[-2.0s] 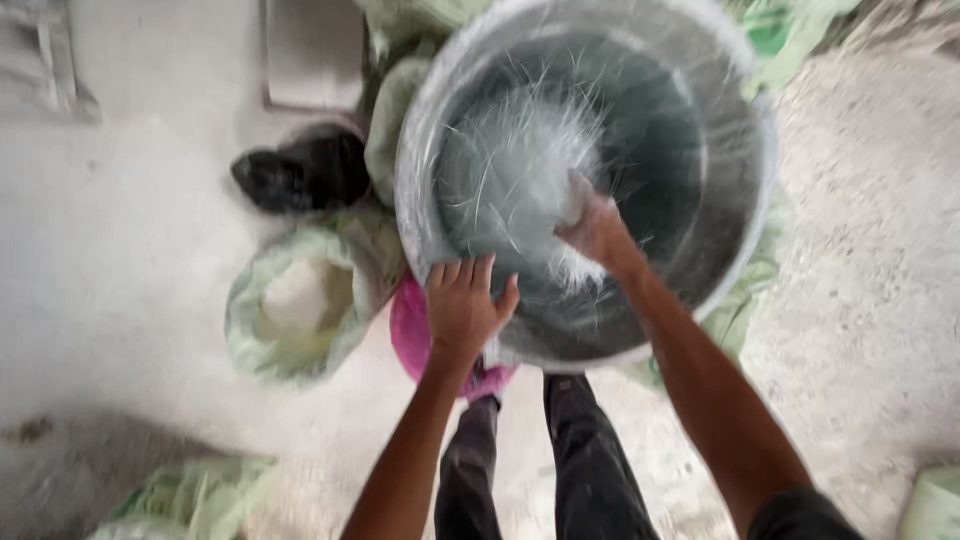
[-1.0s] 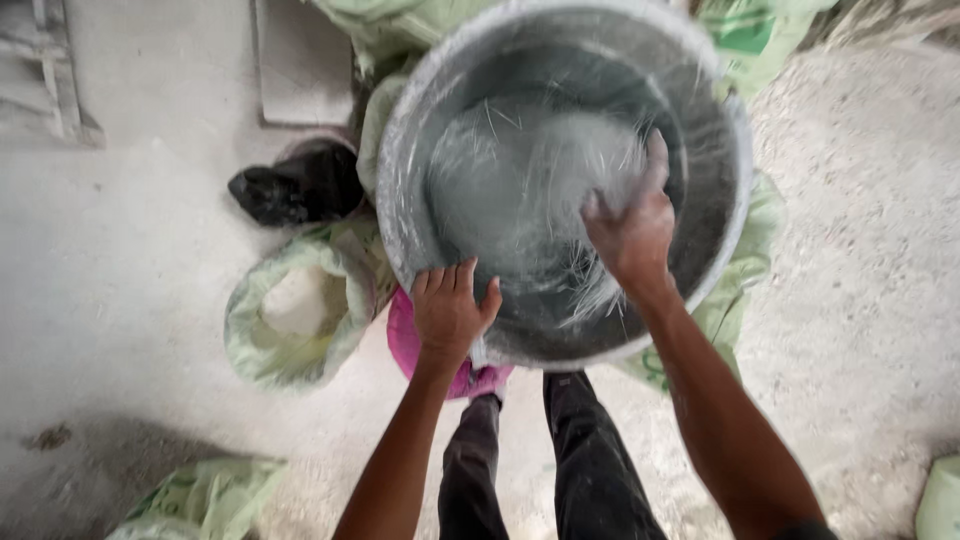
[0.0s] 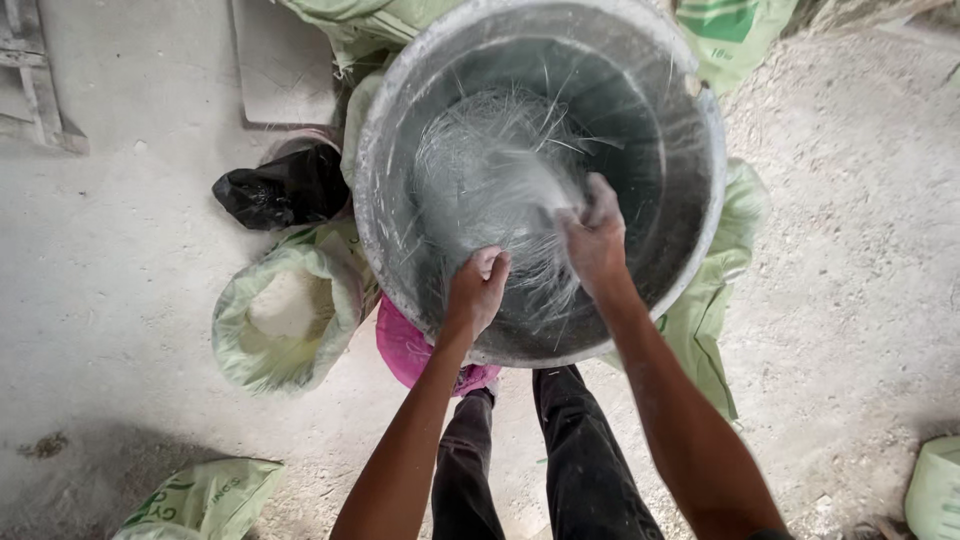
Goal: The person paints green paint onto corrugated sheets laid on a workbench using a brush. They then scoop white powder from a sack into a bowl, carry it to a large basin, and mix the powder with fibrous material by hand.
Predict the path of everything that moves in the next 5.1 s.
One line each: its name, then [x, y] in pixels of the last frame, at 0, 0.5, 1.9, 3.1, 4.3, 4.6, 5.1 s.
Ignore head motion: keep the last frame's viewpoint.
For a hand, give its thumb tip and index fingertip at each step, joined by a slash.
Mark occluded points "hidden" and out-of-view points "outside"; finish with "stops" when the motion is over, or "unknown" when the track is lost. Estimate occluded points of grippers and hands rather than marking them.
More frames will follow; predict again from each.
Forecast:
bunch of white fibers: [537, 202] [525, 244] [520, 208] [506, 211] [517, 189] [541, 185] [534, 187]
left hand: [519, 229]/[510, 222] [498, 202]/[512, 211] [468, 223]/[469, 228] [467, 267]/[470, 256] [468, 238]/[474, 233] [464, 242]/[470, 239] [463, 247]/[470, 245]
right hand: [549, 217]/[583, 171] [519, 245]/[544, 200] [567, 147]/[546, 180] [501, 205]/[505, 200] [540, 189]/[558, 161] [525, 190]/[548, 132] [520, 174]/[538, 132]

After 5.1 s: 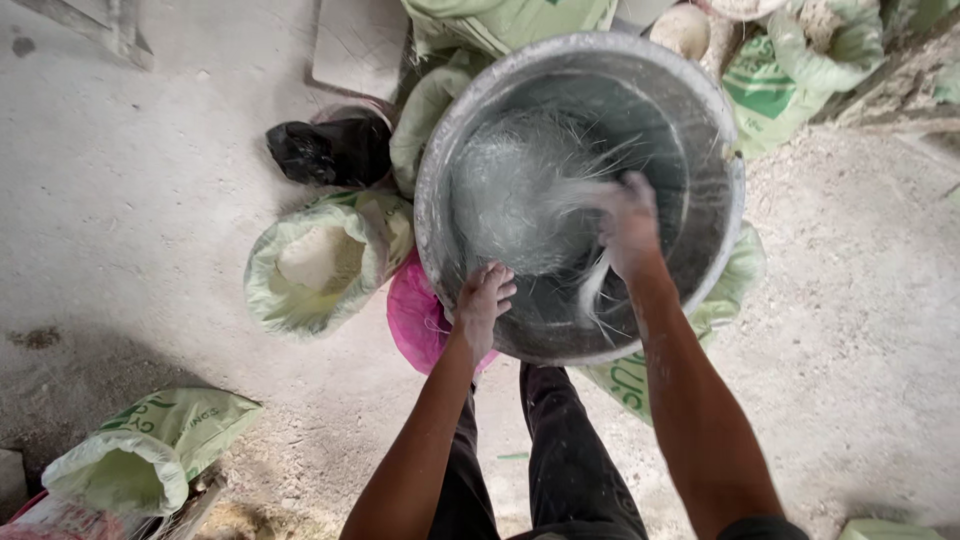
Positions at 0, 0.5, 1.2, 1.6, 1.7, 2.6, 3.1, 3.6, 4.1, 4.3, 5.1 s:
bunch of white fibers: [578, 202] [590, 194] [558, 196] [524, 185] [524, 185] [524, 185] [524, 185] hidden hidden hidden hidden
left hand: [507, 244]/[508, 243] [508, 247]/[510, 245] [507, 256]/[509, 253] [530, 237]/[531, 245] [566, 205]/[566, 209] [504, 343]/[497, 302] [291, 508]/[263, 482] outside outside outside outside
right hand: [577, 188]/[602, 152] [608, 171]/[635, 152] [588, 172]/[597, 160] [567, 179]/[610, 139] [550, 209]/[577, 158] [496, 368]/[484, 419] [241, 518]/[245, 515] outside outside outside outside

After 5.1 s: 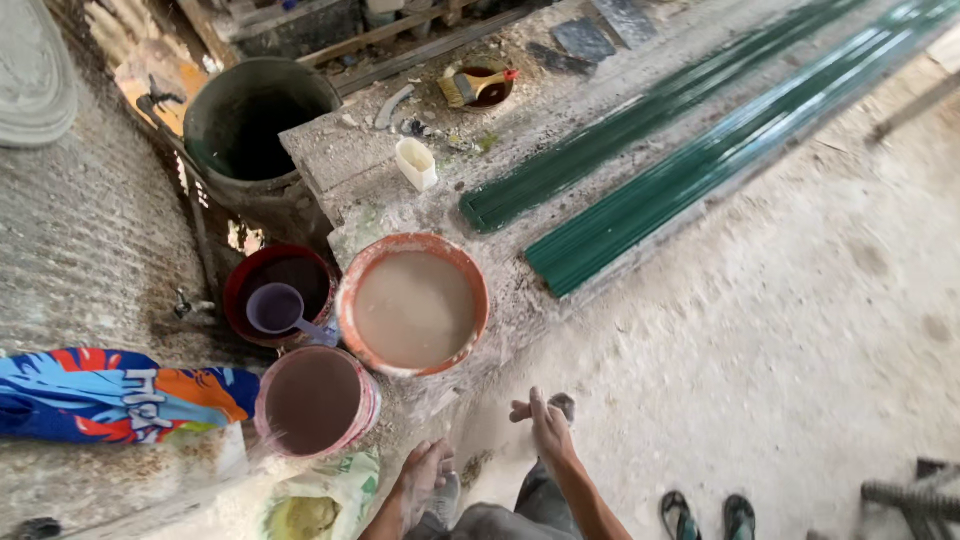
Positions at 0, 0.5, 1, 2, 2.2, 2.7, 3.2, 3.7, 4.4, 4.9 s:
white plastic scoop container: [415, 164] [415, 164] [415, 164] [411, 279] [397, 330] [304, 350] [349, 307] [345, 317] [342, 322] [337, 325]
left hand: [445, 438]/[450, 440] [526, 340]/[528, 342] [508, 315]/[506, 315] [428, 280]/[364, 320] [410, 327]/[347, 352] [304, 371]/[317, 352] [335, 328]/[349, 316] [333, 336]/[351, 326] [330, 338]/[345, 331] [326, 343]/[335, 332]
right hand: [530, 394]/[517, 399] [525, 280]/[531, 292] [458, 171]/[462, 175] [435, 269]/[447, 269] [422, 311]/[427, 305] [384, 308]/[375, 281] [381, 324]/[371, 313] [417, 337]/[417, 310] [405, 364]/[396, 336] [370, 355]/[353, 333]

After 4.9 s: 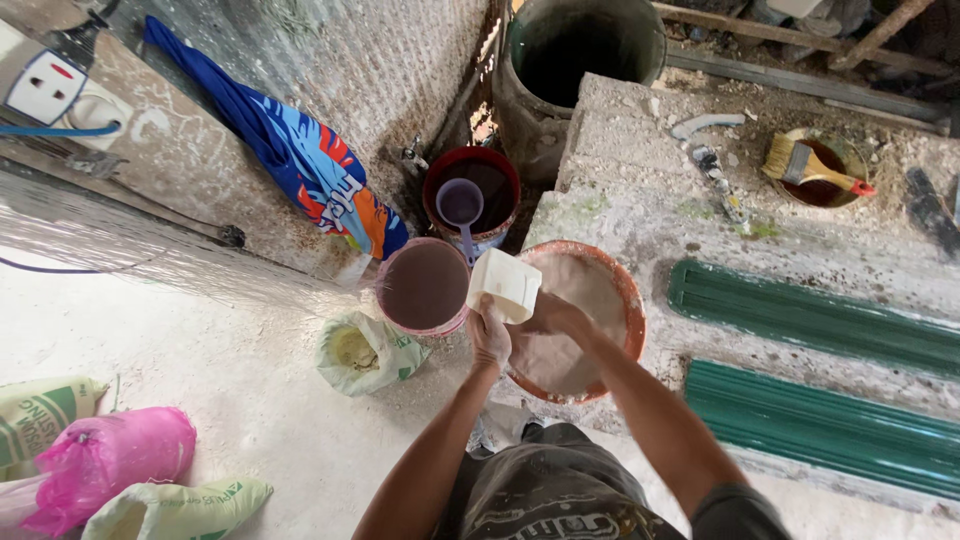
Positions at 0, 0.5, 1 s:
right hand: [506, 334]/[508, 301] [508, 355]/[506, 322] [520, 366]/[515, 341]

